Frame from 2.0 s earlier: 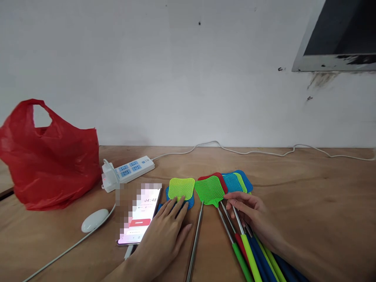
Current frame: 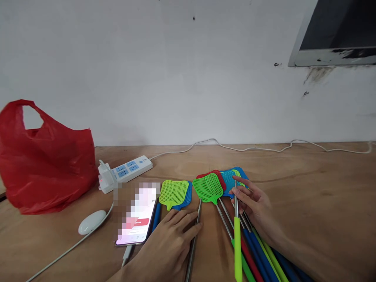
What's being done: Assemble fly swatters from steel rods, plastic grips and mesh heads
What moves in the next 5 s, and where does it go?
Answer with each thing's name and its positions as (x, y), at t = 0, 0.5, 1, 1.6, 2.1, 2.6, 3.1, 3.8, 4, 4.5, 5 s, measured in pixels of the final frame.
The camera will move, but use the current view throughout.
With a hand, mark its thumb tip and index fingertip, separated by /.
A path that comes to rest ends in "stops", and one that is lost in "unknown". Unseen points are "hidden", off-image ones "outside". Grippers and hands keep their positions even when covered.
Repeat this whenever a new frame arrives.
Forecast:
lime-yellow plastic grip: (238, 249) (235, 244) (204, 236) (192, 235) (195, 248) (182, 245) (167, 210) (159, 216) stops
steel rod: (236, 204) (237, 204) (229, 207) (221, 222) (224, 225) (234, 199) (229, 205) (226, 212) (217, 215) (213, 223) (214, 234)
left hand: (187, 238)/(207, 230) (188, 234)/(197, 237) (202, 243)/(202, 245) (200, 238)/(198, 247) (206, 237)/(192, 262) (205, 228)/(194, 259) (168, 207)/(171, 200) (189, 222)/(192, 226) (198, 233)/(194, 242) (198, 239)/(194, 250) (199, 240)/(196, 246)
right hand: (233, 189)/(233, 178) (235, 186)/(235, 193) (236, 196)/(234, 200) (223, 219)/(222, 220) (227, 215)/(222, 223) (248, 186)/(247, 190) (239, 188)/(240, 194) (236, 187)/(232, 198) (229, 198)/(227, 201) (221, 218)/(225, 215) (220, 214)/(243, 242)

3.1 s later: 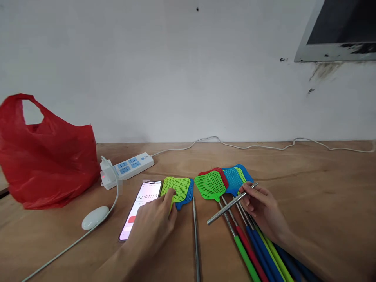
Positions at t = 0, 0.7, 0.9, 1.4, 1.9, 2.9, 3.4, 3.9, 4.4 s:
steel rod: (233, 203) (230, 210) (220, 213) (216, 221) (217, 231) (216, 222) (220, 223) (218, 222) (215, 219)
left hand: (170, 204)/(173, 197) (192, 219)/(194, 223) (201, 230)/(197, 238) (200, 236)/(197, 246) (202, 237)/(200, 242) (202, 234)/(198, 244) (203, 238)/(197, 253) (204, 233)/(198, 248) (200, 225)/(196, 240)
right hand: (243, 186)/(243, 192) (240, 185)/(236, 196) (233, 195)/(230, 199) (225, 215)/(228, 213) (223, 211)/(246, 239) (227, 205)/(239, 234) (227, 208)/(243, 239) (227, 202)/(245, 232) (224, 203)/(242, 230)

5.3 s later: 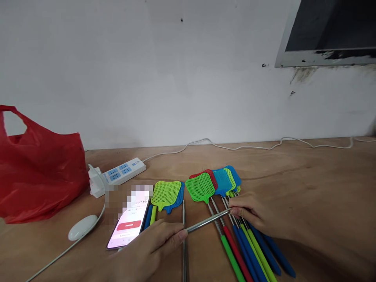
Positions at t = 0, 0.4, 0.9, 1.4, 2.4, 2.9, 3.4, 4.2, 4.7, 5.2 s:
steel rod: (207, 222) (207, 227) (202, 224) (203, 228) (216, 233) (187, 238) (191, 239) (192, 236) stops
green mesh head: (200, 187) (200, 187) (200, 187) (200, 187) (200, 187) (200, 187) (200, 187) (202, 175) (223, 153) (231, 160)
green plastic grip: (233, 259) (233, 259) (233, 259) (233, 259) (233, 259) (233, 259) (233, 259) (231, 252) (235, 235) (220, 241)
steel rod: (215, 220) (215, 220) (215, 220) (215, 220) (215, 220) (215, 220) (215, 220) (216, 209) (228, 194) (225, 200)
left hand: (184, 232)/(180, 252) (176, 244)/(171, 259) (166, 236)/(161, 252) (170, 241)/(166, 256) (183, 230)/(182, 241) (178, 235)/(187, 235) (178, 236)/(197, 229) (180, 235)/(198, 220) stops
right hand: (227, 210)/(243, 223) (232, 215)/(248, 229) (235, 218)/(243, 228) (243, 216)/(244, 231) (208, 187)/(204, 191) (215, 207)/(210, 210) (217, 221)/(222, 224) (214, 210)/(224, 220) (226, 188)/(226, 196) (226, 186)/(221, 199)

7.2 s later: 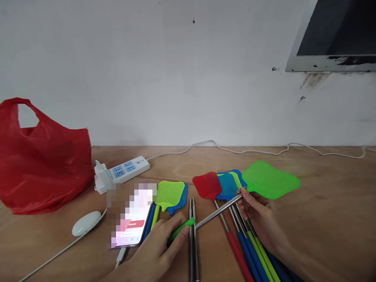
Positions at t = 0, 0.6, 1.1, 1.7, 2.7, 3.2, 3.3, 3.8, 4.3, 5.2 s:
green mesh head: (270, 180) (250, 177) (248, 177) (252, 183) (246, 197) (252, 188) (255, 188) (253, 185) (239, 201) (220, 222)
green plastic grip: (181, 230) (165, 225) (162, 209) (161, 216) stops
steel rod: (219, 211) (226, 233) (226, 237) (219, 233) (198, 229) (208, 220) (210, 219) (205, 218) (192, 240) (173, 255)
left hand: (190, 229)/(186, 241) (171, 213)/(159, 231) (168, 214)/(158, 235) (177, 222)/(175, 233) (190, 239)/(182, 253) (191, 240)/(187, 257) (191, 239)/(185, 258) (189, 235)/(183, 255) (197, 245)/(196, 263) (200, 242)/(191, 264)
right hand: (240, 190)/(239, 194) (234, 194)/(233, 204) (233, 196)/(232, 204) (236, 194)/(231, 205) (231, 200)/(228, 219) (246, 186)/(248, 185) unknown

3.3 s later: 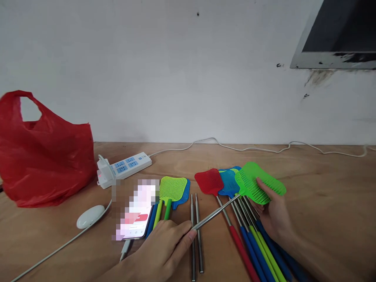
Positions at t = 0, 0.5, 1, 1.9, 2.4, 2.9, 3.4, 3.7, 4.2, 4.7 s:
green mesh head: (259, 183) (258, 180) (244, 196) (225, 216) (245, 175) (217, 197) (183, 179) (183, 179) (183, 179) (182, 185)
steel rod: (214, 214) (209, 212) (197, 233) (179, 247) (173, 248) (167, 250) (174, 241) (196, 237) (215, 196) (219, 197)
left hand: (196, 233)/(190, 251) (194, 229)/(187, 248) (202, 238)/(200, 255) (205, 234)/(196, 256) (198, 223)/(188, 248) (189, 219)/(191, 239) (189, 207)/(188, 221) (186, 201)/(183, 207) (186, 210)/(188, 200) (182, 210)/(184, 196)

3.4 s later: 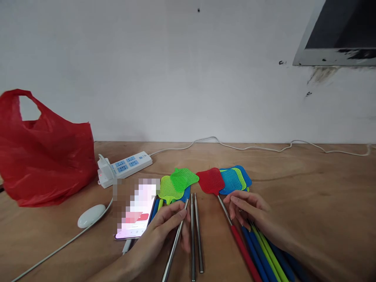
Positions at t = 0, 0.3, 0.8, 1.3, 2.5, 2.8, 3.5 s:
green mesh head: (184, 179) (184, 179) (184, 179) (182, 185) (180, 188) (188, 194) (181, 196)
steel rod: (175, 241) (197, 236) (216, 196) (220, 196) (221, 194) (227, 193) (229, 190)
left hand: (189, 206)/(188, 221) (186, 201)/(183, 207) (186, 210)/(188, 199) (182, 209)/(184, 195) (168, 206)/(181, 198) (171, 202)/(179, 202) (178, 199)/(179, 181)
right hand: (230, 197)/(225, 206) (227, 224)/(225, 237) (227, 210)/(219, 214) (228, 204)/(221, 209) (228, 201)/(222, 206) (232, 197)/(225, 202) (236, 195)/(228, 199)

